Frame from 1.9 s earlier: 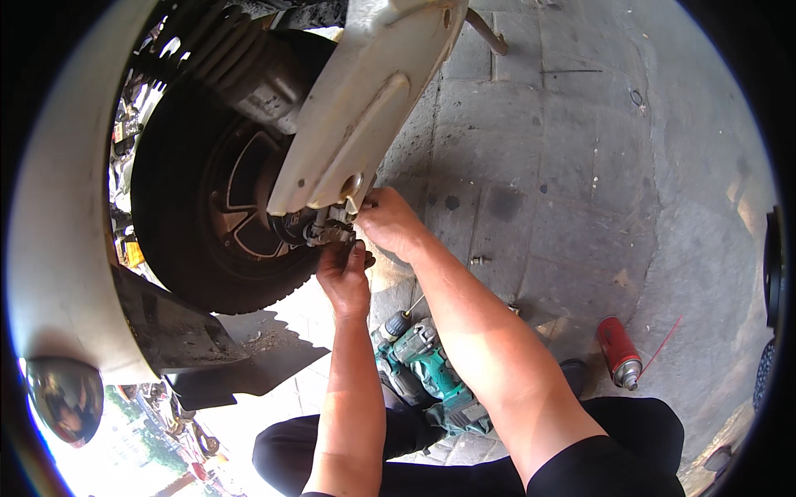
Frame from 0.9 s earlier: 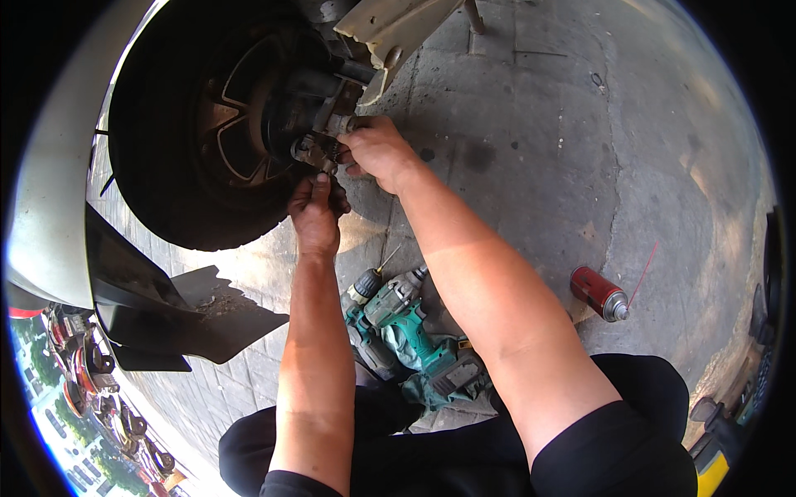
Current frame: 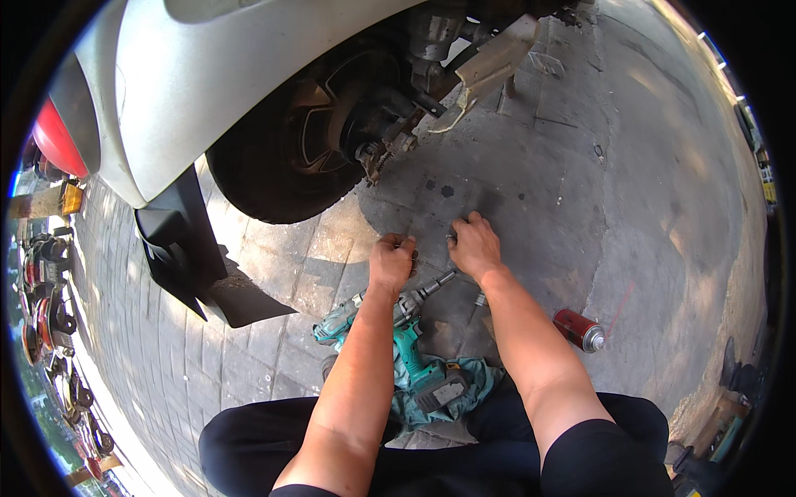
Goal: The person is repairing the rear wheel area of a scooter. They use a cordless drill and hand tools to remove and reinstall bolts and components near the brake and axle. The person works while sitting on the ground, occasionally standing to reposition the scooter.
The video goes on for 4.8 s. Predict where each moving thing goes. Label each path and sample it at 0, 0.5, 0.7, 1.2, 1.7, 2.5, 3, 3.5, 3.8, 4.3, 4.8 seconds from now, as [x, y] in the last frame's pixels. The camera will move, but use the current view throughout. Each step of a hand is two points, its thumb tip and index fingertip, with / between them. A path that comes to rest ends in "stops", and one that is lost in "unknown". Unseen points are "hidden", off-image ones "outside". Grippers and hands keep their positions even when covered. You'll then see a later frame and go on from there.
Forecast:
metal brake adjuster nut: [451, 236] [405, 229] [409, 236] [411, 243] [415, 243] [367, 185] stops
left hand: [411, 236]/[411, 244] [359, 192]/[364, 196] [358, 186]/[362, 190] [363, 190]/[359, 187] [360, 187]/[362, 186] [365, 190]/[366, 186] [363, 184]/[365, 180] [360, 184]/[365, 181] [368, 184]/[371, 180] stops
right hand: [451, 241]/[453, 231] [400, 229]/[408, 225] [404, 237]/[411, 235] [406, 246]/[412, 241] [409, 247]/[416, 244] [367, 177]/[390, 175] stops

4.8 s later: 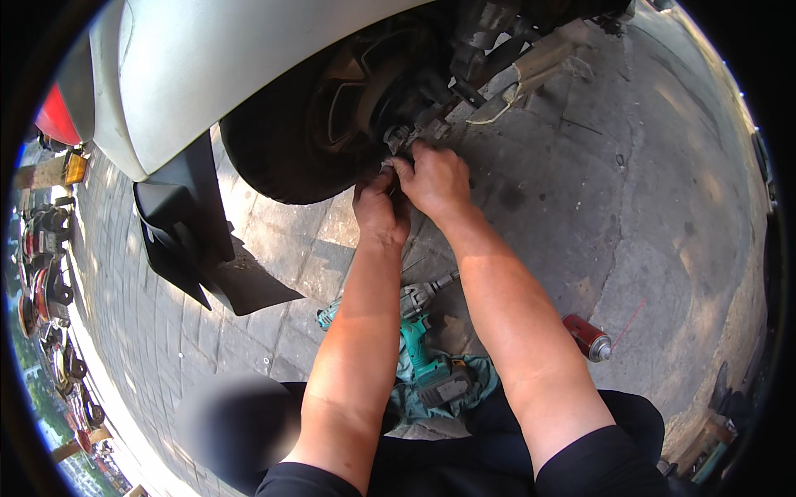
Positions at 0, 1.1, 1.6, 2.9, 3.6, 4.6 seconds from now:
teal cordless drill with screwdriver bit: hidden hidden hidden [357, 310] [357, 310] [372, 294]
scooter rear wheel: [333, 109] [333, 109] [333, 109] [326, 110] [342, 85] [352, 95]
left hand: [386, 164]/[388, 160] [381, 163]/[386, 157] [390, 165]/[394, 159] [289, 190]/[259, 196] [207, 149]/[209, 138] [387, 282]/[369, 265]
right hand: [392, 161]/[413, 160] [390, 162]/[409, 161] [387, 161]/[406, 160] [386, 175]/[378, 173] [385, 176]/[373, 165] [433, 218]/[428, 231]

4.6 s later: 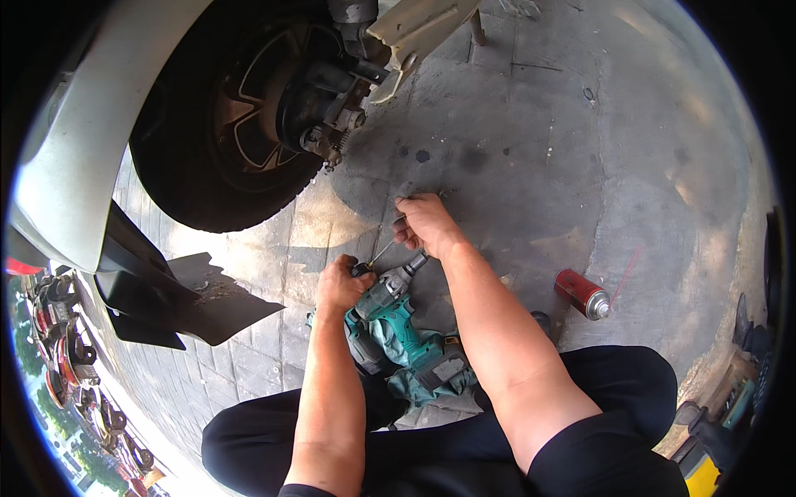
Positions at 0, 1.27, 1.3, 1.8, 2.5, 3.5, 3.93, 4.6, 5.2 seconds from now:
teal cordless drill with screwdriver bit: [352, 288] [547, 265] [556, 261] [610, 212] [587, 243] [595, 202] [586, 188] [569, 186] [554, 202]
silver swingarm cover: [423, 25] [423, 25] [423, 25] [423, 25] [423, 25] [424, 25] [407, 32] [402, 42] [402, 48]
small cover screw: [444, 194] hidden hidden [421, 132] [427, 125] [428, 91] [431, 88] [418, 90] [404, 94]
left hand: [366, 272]/[347, 259] [440, 207]/[440, 188] [441, 207]/[442, 188] [407, 139]/[405, 137] [407, 118]/[415, 118] [396, 111]/[389, 116] [389, 98]/[379, 103] [390, 104]/[382, 106] [394, 104]/[386, 108]
right hand: [394, 200]/[393, 214] [569, 319]/[553, 236] [571, 310]/[559, 230] [600, 257]/[587, 223] [570, 257]/[564, 226] [587, 240]/[565, 203] [566, 225]/[551, 203] [554, 224]/[535, 199] [531, 233]/[519, 213]

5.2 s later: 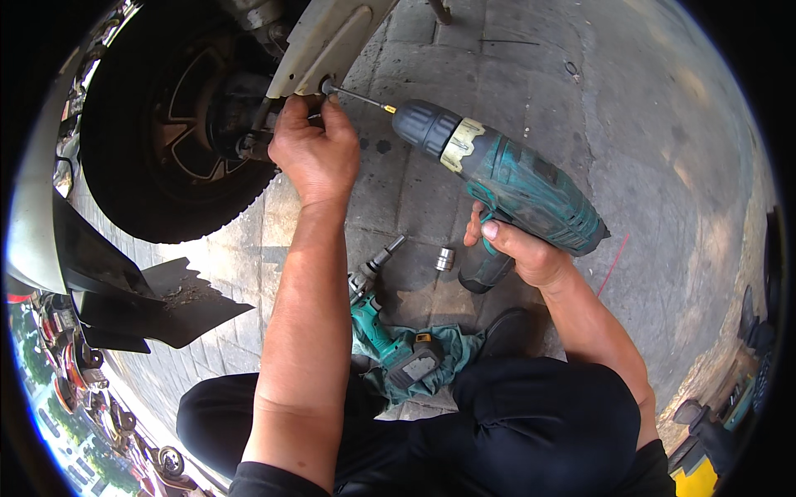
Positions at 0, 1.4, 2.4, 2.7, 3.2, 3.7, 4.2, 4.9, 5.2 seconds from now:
teal cordless drill with screwdriver bit: [512, 189] [512, 185] [498, 199] [500, 196] [506, 195] [508, 193] stops
silver swingarm cover: [333, 37] [387, 3] [383, 3] [383, 4] [378, 2] [372, 10] [378, 8] [367, 9] [363, 8]
small cover screw: [328, 87] [398, 65] [380, 63] [381, 60] [377, 64] [372, 69] [374, 73] [353, 82] [344, 85]
left hand: [330, 97]/[325, 103] [366, 104]/[353, 95] [352, 86]/[351, 93] [354, 87]/[351, 95] [350, 88]/[346, 95] [347, 90]/[341, 96] [347, 91]/[342, 98] [336, 97]/[337, 105] [332, 98]/[333, 110]
right hand: [487, 226]/[475, 204] [527, 222]/[501, 195] [508, 226]/[489, 203] [514, 228]/[488, 199] [496, 231]/[485, 209] [497, 225]/[487, 206] [495, 224]/[486, 201] [483, 215]/[477, 195] [476, 218]/[472, 196]

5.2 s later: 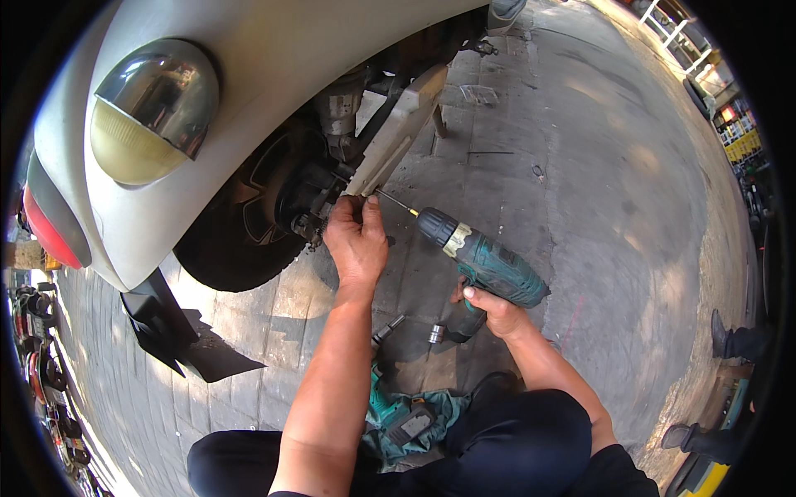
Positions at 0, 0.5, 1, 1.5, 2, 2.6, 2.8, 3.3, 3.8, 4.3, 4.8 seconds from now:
teal cordless drill with screwdriver bit: [490, 268] [480, 274] [499, 272] [486, 278] [501, 280] stops
scooter rear wheel: [251, 214] [251, 214] [250, 225] [269, 237] [272, 262] hidden hidden hidden hidden hidden hidden
left hand: [370, 198]/[367, 207] [370, 193]/[361, 190] [264, 255]/[220, 250] [222, 248]/[189, 252] [313, 292]/[302, 286] outside outside unknown
right hand: [466, 292]/[463, 278] [455, 294]/[460, 277] [523, 269]/[508, 249] [512, 285]/[502, 269] [364, 269]/[360, 244] outside/[554, 486] outside/[561, 457] [91, 440]/[96, 390] [37, 277]/[48, 265] [54, 161]/[74, 149] [103, 77]/[126, 77]

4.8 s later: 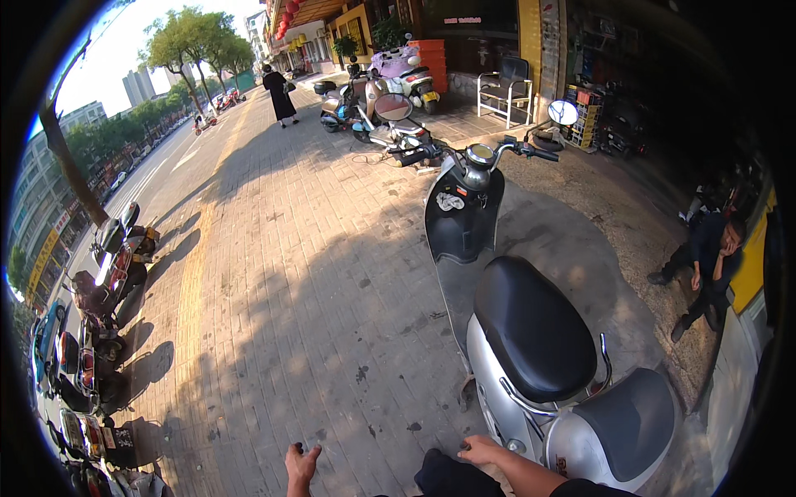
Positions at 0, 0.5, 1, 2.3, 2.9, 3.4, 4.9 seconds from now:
left hand: [318, 449]/[297, 446] [411, 214]/[391, 190] [407, 175]/[402, 168] [437, 410]/[436, 397] [431, 466]/[418, 460] outside [519, 424]/[519, 423]
right hand: [457, 455]/[462, 446] [484, 444]/[489, 439] [471, 446]/[474, 449] outside outside [615, 486]/[611, 490] [518, 420]/[515, 421]

